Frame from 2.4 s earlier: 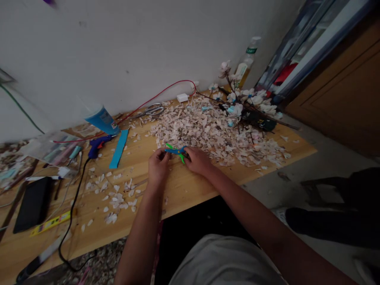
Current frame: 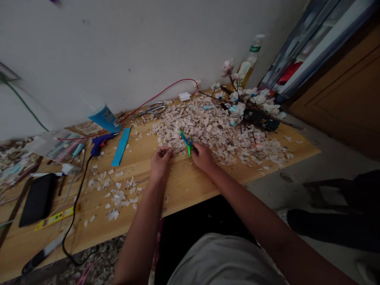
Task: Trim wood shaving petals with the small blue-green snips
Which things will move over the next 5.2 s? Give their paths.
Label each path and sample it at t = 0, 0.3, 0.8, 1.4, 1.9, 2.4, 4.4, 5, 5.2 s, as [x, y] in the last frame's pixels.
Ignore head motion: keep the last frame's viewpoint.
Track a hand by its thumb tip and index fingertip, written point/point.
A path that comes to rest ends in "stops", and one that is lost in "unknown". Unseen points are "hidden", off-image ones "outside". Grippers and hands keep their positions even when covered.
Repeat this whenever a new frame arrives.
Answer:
small blue-green snips: [189, 144] [180, 149] [179, 151] [179, 151] [180, 151] [179, 152] [189, 143] [212, 154] [222, 167]
left hand: [172, 149]/[169, 150] [171, 150]/[167, 150] [171, 150]/[168, 150] [172, 149]/[170, 149] [173, 150]/[170, 148] [172, 149]/[169, 148] [48, 183]/[23, 189] [185, 153]/[183, 143] [181, 146]/[184, 144]
right hand: [191, 151]/[188, 149] [185, 157]/[185, 153] [184, 158]/[185, 156] [184, 159]/[186, 157] [186, 157]/[186, 157] [184, 159]/[186, 156] [191, 151]/[190, 150] [205, 164]/[209, 153] [215, 176]/[221, 163]

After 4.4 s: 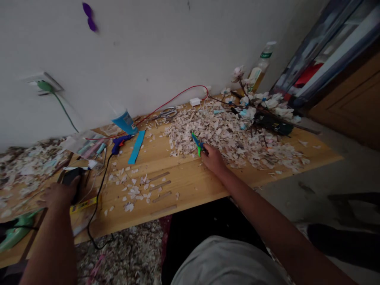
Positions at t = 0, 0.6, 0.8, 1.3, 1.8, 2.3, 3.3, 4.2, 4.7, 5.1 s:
small blue-green snips: [199, 145] [221, 155] [231, 168] [234, 150] [239, 144] [229, 130] [234, 127] [226, 142] [246, 213] [220, 212]
left hand: [79, 174]/[61, 178] [195, 154]/[193, 145] [191, 148]/[195, 145] [194, 151]/[192, 137] [190, 136]/[191, 128] [202, 140]/[204, 130] [184, 161]/[189, 155] [185, 148]/[187, 147] [206, 153]/[211, 149] [220, 134]/[220, 128]
right hand: [201, 152]/[200, 151] [214, 164]/[219, 154] [224, 176]/[230, 164] [235, 156]/[235, 150] [243, 151]/[242, 147] [235, 137]/[232, 131] [240, 135]/[238, 128] [215, 161]/[214, 150] [246, 227]/[232, 206] [222, 220]/[219, 211]

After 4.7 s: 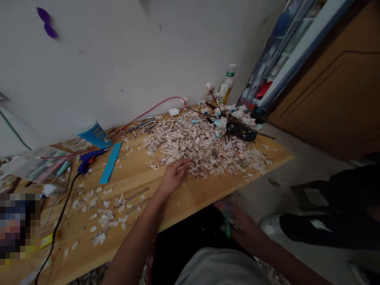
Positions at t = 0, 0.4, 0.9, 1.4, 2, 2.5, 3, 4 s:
small blue-green snips: [227, 222] [205, 223] [202, 220] [201, 219] [202, 225] [193, 241] [185, 243] [206, 243]
left hand: [185, 165]/[191, 160] [199, 144]/[199, 138] [195, 132]/[198, 129] unknown
right hand: [228, 236]/[214, 216] [207, 232]/[204, 223] [206, 229]/[205, 221] [205, 229]/[203, 220] [207, 235]/[205, 223] [202, 246]/[196, 233] [193, 247]/[189, 235] [202, 242]/[195, 236]

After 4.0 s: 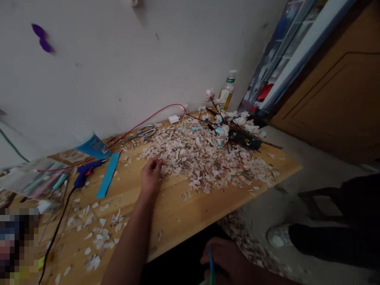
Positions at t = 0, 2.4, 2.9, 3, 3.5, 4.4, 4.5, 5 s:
small blue-green snips: [211, 268] hidden [199, 132] [197, 133] [176, 138] [172, 146] [172, 148] [171, 150]
pale wood shaving petal: hidden hidden hidden hidden [167, 148] [164, 155] [162, 157] [160, 163]
left hand: [162, 159]/[163, 158] [157, 163]/[160, 160] [159, 165]/[162, 161] [159, 165]/[162, 161] [153, 161]/[156, 156] [158, 162]/[162, 160] [154, 159]/[161, 162] [158, 165]/[159, 163]

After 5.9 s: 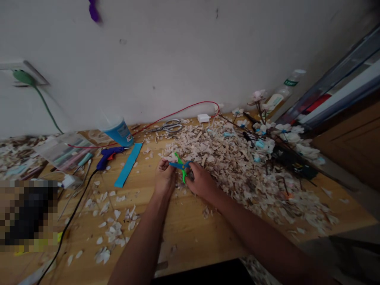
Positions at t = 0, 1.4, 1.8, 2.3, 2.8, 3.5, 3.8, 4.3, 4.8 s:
left hand: [177, 162]/[171, 160] [171, 159]/[167, 160] [177, 162]/[174, 162] [176, 161]/[172, 162] [179, 162]/[176, 163] [177, 161]/[176, 162] [179, 162]/[175, 163] [181, 163]/[178, 164] [182, 163]/[180, 165]

